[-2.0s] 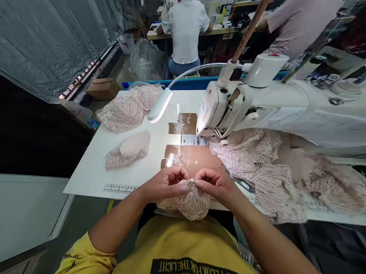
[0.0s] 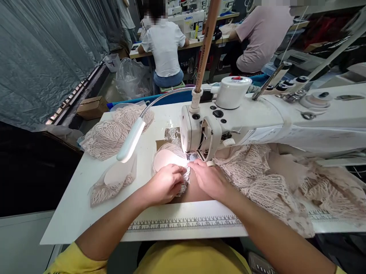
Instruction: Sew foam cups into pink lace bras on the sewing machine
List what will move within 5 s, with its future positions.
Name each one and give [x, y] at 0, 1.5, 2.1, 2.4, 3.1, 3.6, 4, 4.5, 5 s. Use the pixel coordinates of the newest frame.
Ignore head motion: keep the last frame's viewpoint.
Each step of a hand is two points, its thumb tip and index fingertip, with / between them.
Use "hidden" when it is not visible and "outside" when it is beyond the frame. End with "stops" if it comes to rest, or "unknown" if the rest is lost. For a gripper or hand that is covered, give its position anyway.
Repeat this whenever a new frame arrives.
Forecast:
left hand: [182, 184]/[186, 186] [174, 162]/[170, 165] [174, 169]/[172, 170] [176, 179]/[173, 177] [174, 176]/[167, 179] [172, 165]/[165, 172] [173, 166]/[163, 172] [175, 170]/[174, 176] [184, 168]/[188, 166]
right hand: [198, 169]/[187, 166] [172, 167]/[173, 169] [182, 184]/[186, 189] [190, 181]/[184, 178] [192, 184]/[181, 182] [183, 178]/[182, 172] [182, 167]/[183, 168] [184, 181]/[178, 176] [197, 173]/[188, 170]

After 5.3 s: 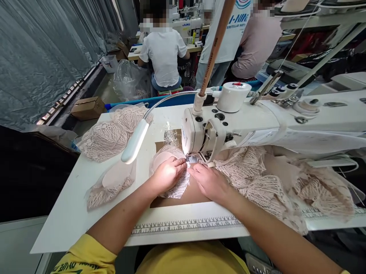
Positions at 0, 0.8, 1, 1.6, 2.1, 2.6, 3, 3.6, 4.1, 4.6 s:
pink lace bra cup with foam pad: [170, 170] [170, 164] [167, 164] [150, 174] [148, 173] [111, 180] [110, 185] stops
pink lace bra cup with foam pad: [112, 183] [112, 183] [112, 183] [94, 190] [182, 242] [334, 246] [177, 232] [189, 262] [182, 236] [201, 225]
left hand: [185, 169]/[189, 165] [178, 166]/[185, 156] [173, 166]/[180, 155] [89, 203]/[98, 196] [154, 210]/[162, 197] [137, 207]/[132, 183] [137, 221]/[147, 206] [173, 262]/[182, 220] [156, 213]/[171, 205] outside
right hand: [199, 176]/[189, 173] [197, 174]/[187, 168] [196, 173]/[186, 167] [192, 182]/[184, 175] [186, 238]/[177, 220] outside/[253, 264] [219, 259]/outside [194, 262]/[199, 241] [199, 237]/[198, 236] [211, 220]/[205, 208]

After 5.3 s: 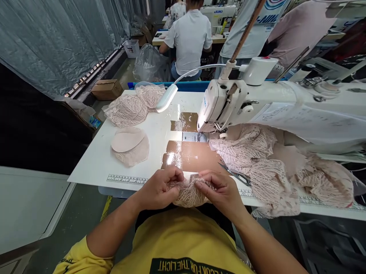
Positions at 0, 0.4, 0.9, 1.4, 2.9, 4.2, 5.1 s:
pink lace bra cup with foam pad: [189, 192] [191, 193] [193, 192] [197, 191] [183, 146] [181, 139] [188, 166]
left hand: [179, 189]/[184, 185] [184, 188]/[178, 188] [193, 185]/[194, 187] [195, 176]/[193, 183] [200, 145]/[201, 149] [188, 143]/[194, 137] [184, 135]/[177, 134]
right hand: [196, 182]/[197, 187] [196, 182]/[199, 186] [197, 177]/[198, 183] [197, 172]/[196, 173] [207, 151]/[200, 152] [210, 149]/[198, 144] [210, 154]/[204, 158]

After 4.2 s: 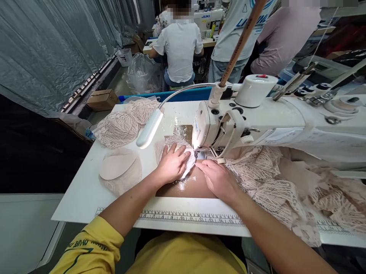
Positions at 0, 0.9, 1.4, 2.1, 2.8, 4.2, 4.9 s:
pink lace bra cup with foam pad: [176, 158] [185, 194] [187, 198] [183, 184] [176, 175] [172, 174] [172, 172]
left hand: [183, 163]/[190, 154] [177, 157]/[170, 157] [193, 180]/[197, 175] [187, 170]/[196, 158] [185, 172]/[185, 176] [189, 184]/[196, 183] [190, 183]/[198, 178]
right hand: [208, 170]/[195, 164] [209, 176]/[202, 181] [208, 174]/[199, 173] [207, 172]/[198, 168] [206, 169]/[199, 168] [211, 192]/[198, 186] [211, 187]/[197, 180]

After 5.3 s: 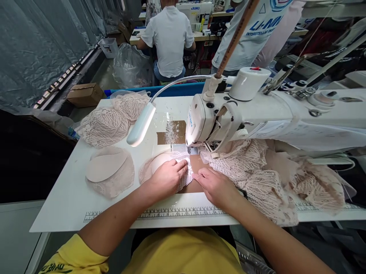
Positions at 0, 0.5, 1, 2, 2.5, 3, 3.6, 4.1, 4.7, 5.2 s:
pink lace bra cup with foam pad: [166, 170] [167, 170] [167, 170] [166, 155] [164, 149] [164, 148] [173, 171] [172, 171] [172, 168] [170, 166]
left hand: [179, 176]/[186, 171] [182, 171]/[185, 170] [181, 169]/[184, 170] [182, 160]/[188, 155] [180, 158]/[189, 155] [178, 155]/[188, 151] [181, 163]/[177, 164] [185, 170]/[191, 160] [181, 160]/[181, 155] [163, 149]/[163, 153]
right hand: [205, 180]/[193, 177] [204, 180]/[192, 175] [204, 180]/[192, 175] [199, 167]/[191, 163] [199, 163]/[189, 156] [199, 163]/[188, 156] [200, 160]/[192, 154] [199, 161]/[191, 156] [198, 165]/[189, 160] [190, 176]/[188, 176]

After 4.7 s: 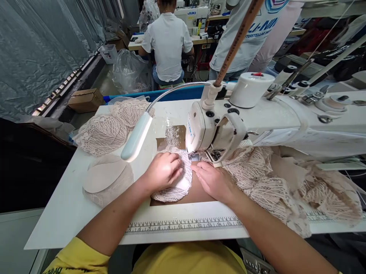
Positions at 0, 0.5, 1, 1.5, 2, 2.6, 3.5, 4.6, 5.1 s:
pink lace bra cup with foam pad: [172, 176] [171, 175] [172, 175] [172, 175] [171, 172] [172, 171] [172, 165] [167, 157] [168, 158]
left hand: [182, 168]/[182, 163] [162, 157]/[163, 161] [178, 168]/[177, 165] [180, 172]/[178, 171] [175, 168]/[174, 166] [169, 158]/[171, 155] [186, 172]/[193, 164] [187, 177]/[191, 168] [188, 170]/[193, 164]
right hand: [200, 172]/[191, 167] [192, 185]/[189, 185] [201, 177]/[191, 176] [200, 174]/[190, 171] [199, 172]/[189, 166] [197, 181]/[186, 177] [199, 170]/[189, 163] stops

